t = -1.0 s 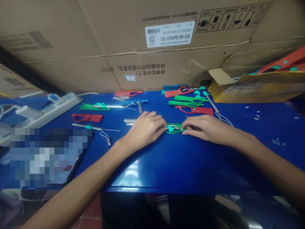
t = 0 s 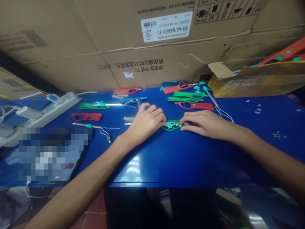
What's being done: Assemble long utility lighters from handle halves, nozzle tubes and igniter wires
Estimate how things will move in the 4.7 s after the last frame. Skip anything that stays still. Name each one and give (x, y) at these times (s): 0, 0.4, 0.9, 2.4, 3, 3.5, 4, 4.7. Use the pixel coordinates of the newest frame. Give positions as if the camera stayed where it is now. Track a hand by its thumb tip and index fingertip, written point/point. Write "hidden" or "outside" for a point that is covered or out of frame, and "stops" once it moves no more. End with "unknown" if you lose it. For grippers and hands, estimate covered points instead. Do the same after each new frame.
right hand: (182, 129)/(182, 127) (181, 130)/(182, 127) (180, 129)/(181, 128) (179, 130)/(179, 129) (180, 130)/(181, 129) (180, 130)/(180, 128) (182, 126)/(174, 120) (180, 124)/(173, 125)

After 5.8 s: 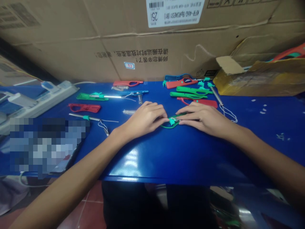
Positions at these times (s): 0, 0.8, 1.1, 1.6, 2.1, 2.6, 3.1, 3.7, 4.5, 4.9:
left hand: (170, 121)/(165, 120) (165, 118)/(160, 117) (158, 125)/(154, 121) (159, 127)/(154, 125) (160, 125)/(156, 123) (159, 124)/(157, 122) (160, 124)/(159, 124) (163, 123)/(161, 122) stops
right hand: (182, 122)/(174, 121) (186, 126)/(181, 120) (181, 129)/(172, 120) (177, 127)/(168, 122) (178, 129)/(171, 123) (177, 129)/(171, 124) (173, 132)/(166, 122) (172, 127)/(167, 124) (171, 125)/(170, 123) (171, 124)/(171, 123)

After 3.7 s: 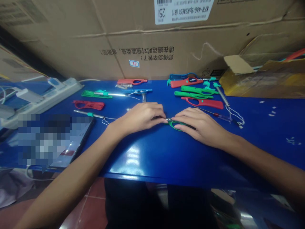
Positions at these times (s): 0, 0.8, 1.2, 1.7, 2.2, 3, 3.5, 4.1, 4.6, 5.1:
right hand: (176, 127)/(170, 124) (175, 125)/(174, 123) (175, 124)/(174, 122) (174, 124)/(174, 124) (175, 122)/(175, 123) (186, 131)/(177, 124) (183, 130)/(176, 125) (181, 132)/(177, 123) (174, 134)/(169, 123) (174, 132)/(167, 123)

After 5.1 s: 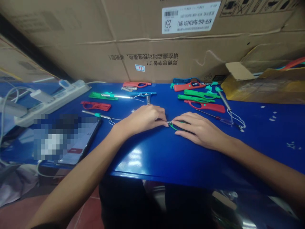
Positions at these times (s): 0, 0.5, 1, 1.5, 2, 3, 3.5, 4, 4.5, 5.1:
green lighter half with teal trigger and nozzle tube: (176, 126) (177, 126) (178, 125) (179, 125) (180, 127) (183, 125) (183, 126) (183, 126) (182, 124) (182, 127)
left hand: (168, 125)/(166, 124) (167, 125)/(164, 123) (168, 123)/(165, 122) (170, 125)/(165, 123) (173, 126)/(167, 124) (174, 127)/(176, 125) (170, 129)/(169, 130) (169, 129)/(168, 131) (171, 125)/(174, 124) (173, 128)/(177, 127)
right hand: (177, 133)/(171, 125) (177, 133)/(170, 125) (177, 132)/(170, 122) (178, 128)/(171, 124) (177, 125)/(174, 125) (180, 124)/(176, 123) (179, 125)/(176, 126) (179, 124)/(177, 125) (178, 127)/(177, 124) (178, 125)/(176, 127)

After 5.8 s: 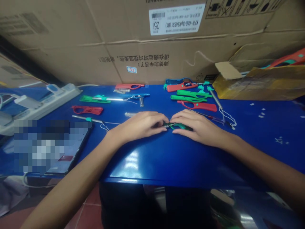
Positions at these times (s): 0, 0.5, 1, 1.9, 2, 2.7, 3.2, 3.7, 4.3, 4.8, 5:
green lighter half with teal trigger and nozzle tube: (177, 127) (178, 127) (176, 128) (179, 120) (178, 120) (176, 121) (176, 122) (178, 122) (175, 125) (174, 127) (173, 128)
left hand: (166, 130)/(168, 125) (169, 131)/(165, 127) (168, 129)/(164, 125) (168, 125)/(168, 122) (167, 124)/(169, 122) (168, 122)/(168, 121) (168, 121)/(166, 121) (169, 121)/(166, 121) (162, 128)/(158, 126) (167, 130)/(167, 129) (166, 127)/(165, 127)
right hand: (175, 132)/(169, 126) (174, 126)/(169, 128) (174, 127)/(168, 129) (174, 129)/(167, 121) (174, 129)/(166, 122) (174, 127)/(165, 121) (173, 127)/(165, 119) (173, 127)/(167, 122) (187, 128)/(179, 124) (181, 130)/(175, 127) (180, 130)/(175, 129)

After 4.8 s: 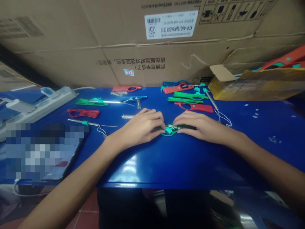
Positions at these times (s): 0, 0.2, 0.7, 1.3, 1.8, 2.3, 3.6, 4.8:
left hand: (165, 132)/(164, 131) (164, 129)/(162, 129) (164, 128)/(163, 129) (164, 127)/(162, 127) (163, 127)/(162, 128) (164, 127)/(162, 129) (163, 123)/(161, 123) (164, 123)/(163, 124)

